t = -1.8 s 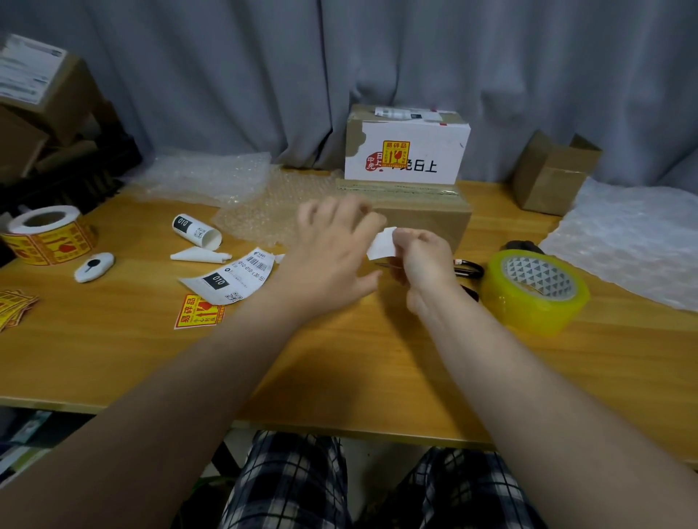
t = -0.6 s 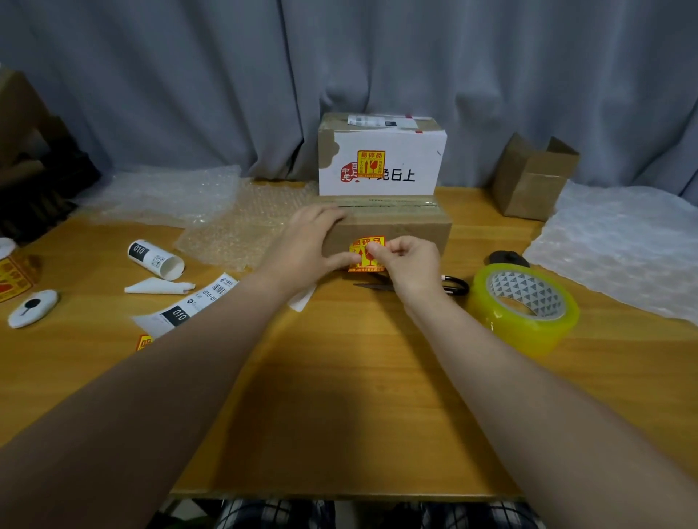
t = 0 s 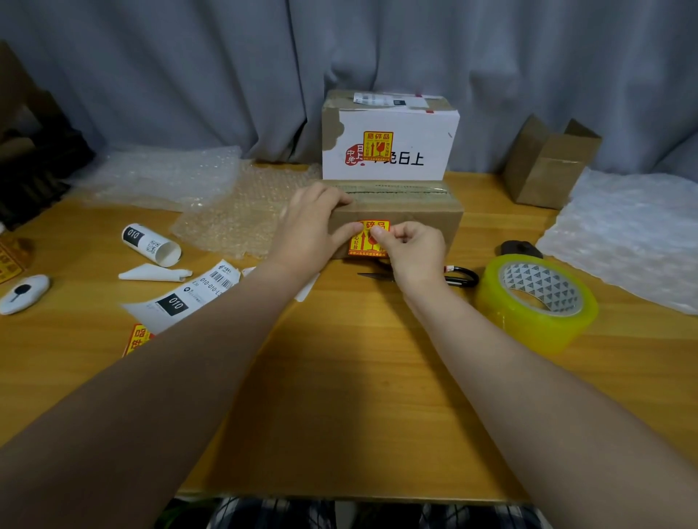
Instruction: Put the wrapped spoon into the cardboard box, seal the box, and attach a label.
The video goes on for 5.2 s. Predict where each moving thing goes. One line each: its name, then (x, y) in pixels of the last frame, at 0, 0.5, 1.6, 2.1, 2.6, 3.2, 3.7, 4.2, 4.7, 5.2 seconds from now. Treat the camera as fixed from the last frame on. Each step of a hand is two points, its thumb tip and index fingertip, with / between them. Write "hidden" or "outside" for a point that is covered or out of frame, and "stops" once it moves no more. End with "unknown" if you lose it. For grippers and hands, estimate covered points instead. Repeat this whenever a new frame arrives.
white printed shipping label: (185, 298) (185, 298) (185, 298) (185, 298) (201, 306) (328, 269) (378, 286) (364, 214) (367, 218) (359, 217)
left hand: (363, 219)/(350, 196) (361, 216)/(348, 199) (369, 236)/(340, 207) (332, 201)/(340, 196) (213, 277)/(250, 269) (320, 202)/(320, 214) (348, 247)/(353, 258) (354, 238)/(357, 243) (359, 242)/(362, 243) (349, 243)/(353, 241)
right hand: (374, 224)/(377, 236) (370, 212)/(381, 239) (365, 235)/(384, 180) (364, 208)/(377, 181) (299, 259)/(292, 232) (327, 216)/(333, 237) (352, 226)/(378, 266) (357, 243)/(351, 223) (366, 242)/(358, 229) (356, 246)/(350, 223)

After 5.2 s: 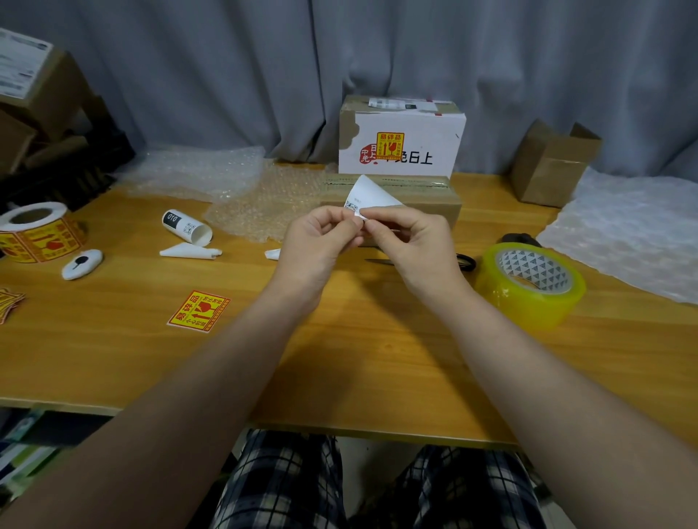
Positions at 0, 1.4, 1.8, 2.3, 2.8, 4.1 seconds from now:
white printed shipping label: (369, 196) (361, 189) (352, 190) (342, 190) (358, 201) (371, 214)
left hand: (361, 223)/(364, 221) (356, 220)/(354, 223) (354, 217)/(359, 224) (346, 218)/(348, 230) (364, 208)/(363, 218) (360, 235)/(361, 244)
right hand: (367, 225)/(362, 205) (362, 214)/(359, 219) (360, 212)/(356, 221) (356, 215)/(356, 231) (368, 204)/(364, 218) (379, 214)/(365, 223)

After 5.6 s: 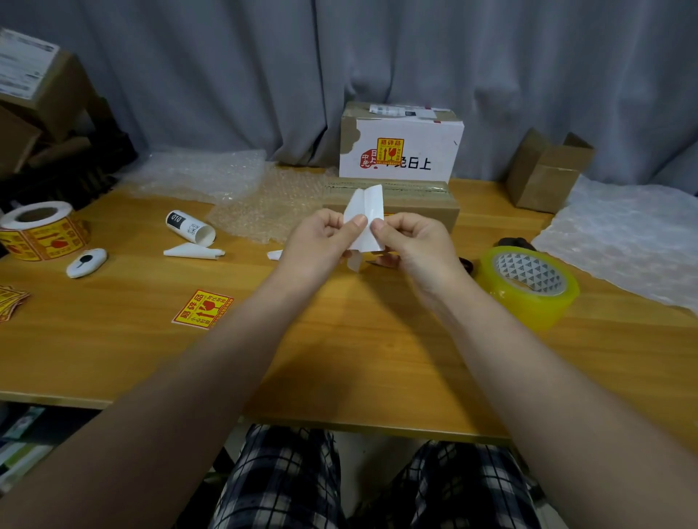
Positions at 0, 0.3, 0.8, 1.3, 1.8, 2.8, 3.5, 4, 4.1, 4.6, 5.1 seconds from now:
white printed shipping label: (369, 216) (370, 227) (367, 225) (369, 231) (365, 220) (395, 192) (371, 212) (387, 195) (393, 201) (388, 171) (387, 172)
white label backing sheet: (353, 209) (343, 229) (336, 227) (341, 240) (333, 218) (309, 197) (276, 236) (269, 239) stops
left hand: (362, 213)/(356, 227) (340, 217)/(330, 234) (328, 212)/(322, 226) (359, 191)/(350, 214) (317, 172)/(320, 199) (254, 172)/(263, 196) (290, 234)/(269, 217) (362, 224)/(361, 205) (364, 212)/(364, 205) (367, 156)/(365, 161) (362, 160)/(353, 171)
right hand: (370, 223)/(369, 234) (377, 229)/(375, 239) (384, 222)/(364, 211) (369, 213)/(365, 226) (379, 195)/(373, 230) (447, 173)/(440, 198) (391, 180)/(383, 201) (404, 181)/(389, 190) (404, 189)/(390, 188) (409, 185)/(420, 174) (418, 160)/(433, 130)

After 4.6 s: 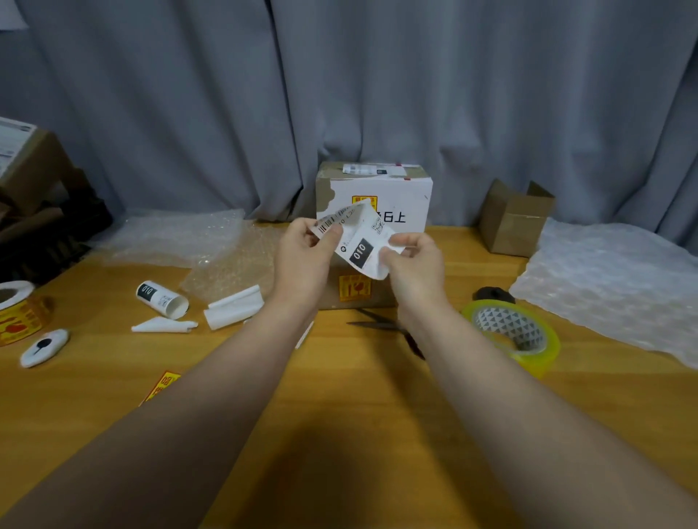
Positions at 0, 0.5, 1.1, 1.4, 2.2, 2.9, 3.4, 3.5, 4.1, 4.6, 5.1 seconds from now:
white printed shipping label: (360, 237) (361, 235) (365, 251) (365, 252) (344, 248) (357, 250) (347, 252) (344, 250) (346, 254) (374, 222) (374, 222)
sealed brown cardboard box: (358, 281) (358, 281) (358, 281) (358, 281) (358, 281) (358, 281) (358, 281) (358, 281) (358, 281) (365, 268) (376, 243)
left hand: (338, 225)/(336, 230) (335, 223)/(328, 233) (337, 234)/(328, 239) (337, 234)/(330, 239) (336, 233)/(332, 238) (337, 236)/(325, 244) (324, 237)/(310, 245) (314, 240)/(311, 246) (302, 246)/(297, 237) (361, 270)/(341, 232) (345, 249)/(347, 232)
right hand: (383, 248)/(391, 237) (390, 220)/(403, 190) (395, 234)/(408, 209) (395, 232)/(408, 213) (353, 245)/(360, 220) (356, 280)/(379, 229) (336, 288)/(360, 228) (327, 290)/(351, 229) (342, 292)/(357, 227) (361, 284)/(382, 231) (388, 262)/(402, 220)

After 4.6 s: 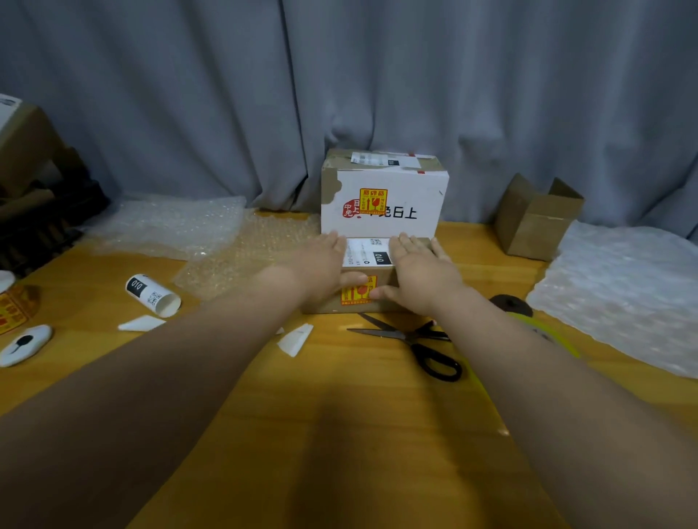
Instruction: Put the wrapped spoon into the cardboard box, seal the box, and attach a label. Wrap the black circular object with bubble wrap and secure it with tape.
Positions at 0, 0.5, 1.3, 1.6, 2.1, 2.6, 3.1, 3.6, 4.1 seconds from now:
sealed brown cardboard box: (371, 274) (385, 249) (397, 259) stops
small clear bubble wrap sheet: (242, 254) (242, 254) (253, 251) (252, 215) (271, 242) (368, 188) (370, 290) (368, 293) (362, 297)
black circular object: (510, 305) (510, 305) (510, 305) (510, 305) (510, 305) (510, 305) (505, 304) (440, 269) (359, 339)
left hand: (366, 273)/(346, 229) (350, 248)/(354, 230) (266, 297)/(257, 297) (232, 208)/(227, 219) (260, 254)/(259, 254) (382, 261)/(388, 246) (435, 321)/(428, 327) (403, 318)/(403, 293) (318, 334)/(298, 307)
right hand: (366, 288)/(391, 230) (396, 264)/(413, 218) (341, 264)/(338, 239) (336, 269)/(336, 254) (324, 251)/(327, 261) (392, 269)/(389, 265) (514, 292)/(513, 290) (443, 261)/(442, 257) (358, 327)/(357, 321)

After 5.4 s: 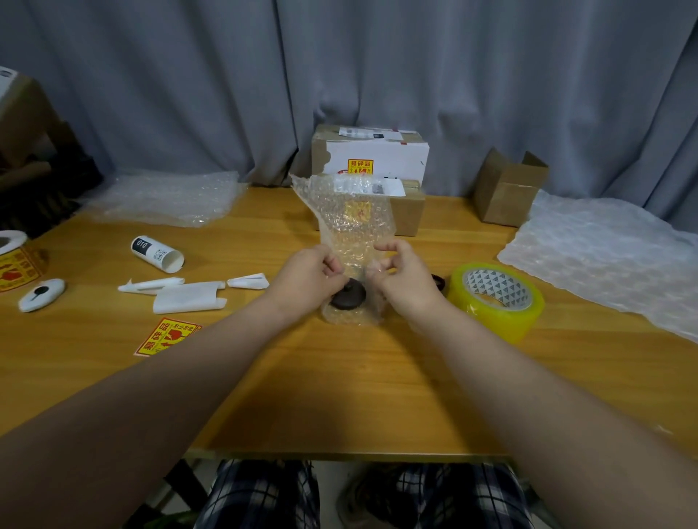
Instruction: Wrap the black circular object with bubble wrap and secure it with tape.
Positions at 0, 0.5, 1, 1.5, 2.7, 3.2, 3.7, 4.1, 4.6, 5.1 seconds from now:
small clear bubble wrap sheet: (352, 238) (350, 239) (343, 239) (341, 238) (343, 236) (341, 234) (357, 234) (369, 244) (387, 250) (369, 297)
black circular object: (348, 293) (347, 293) (350, 296) (351, 299) (347, 295) (349, 295) (343, 291) (348, 289) (350, 285) (321, 291)
left hand: (345, 275)/(341, 272) (352, 294)/(356, 277) (344, 290)/(345, 273) (332, 312)/(349, 293) (343, 288)/(340, 285) (343, 302)/(344, 293) (357, 301)/(344, 280) (359, 265)/(351, 276) (373, 299)/(354, 273) (338, 310)/(334, 284)
right hand: (368, 269)/(373, 245) (363, 267)/(369, 259) (358, 279)/(343, 290) (364, 309)/(339, 293) (352, 318)/(360, 308) (345, 294)/(340, 277) (342, 284)/(341, 279) (350, 279)/(352, 294) (350, 272)/(347, 291) (364, 259)/(363, 264)

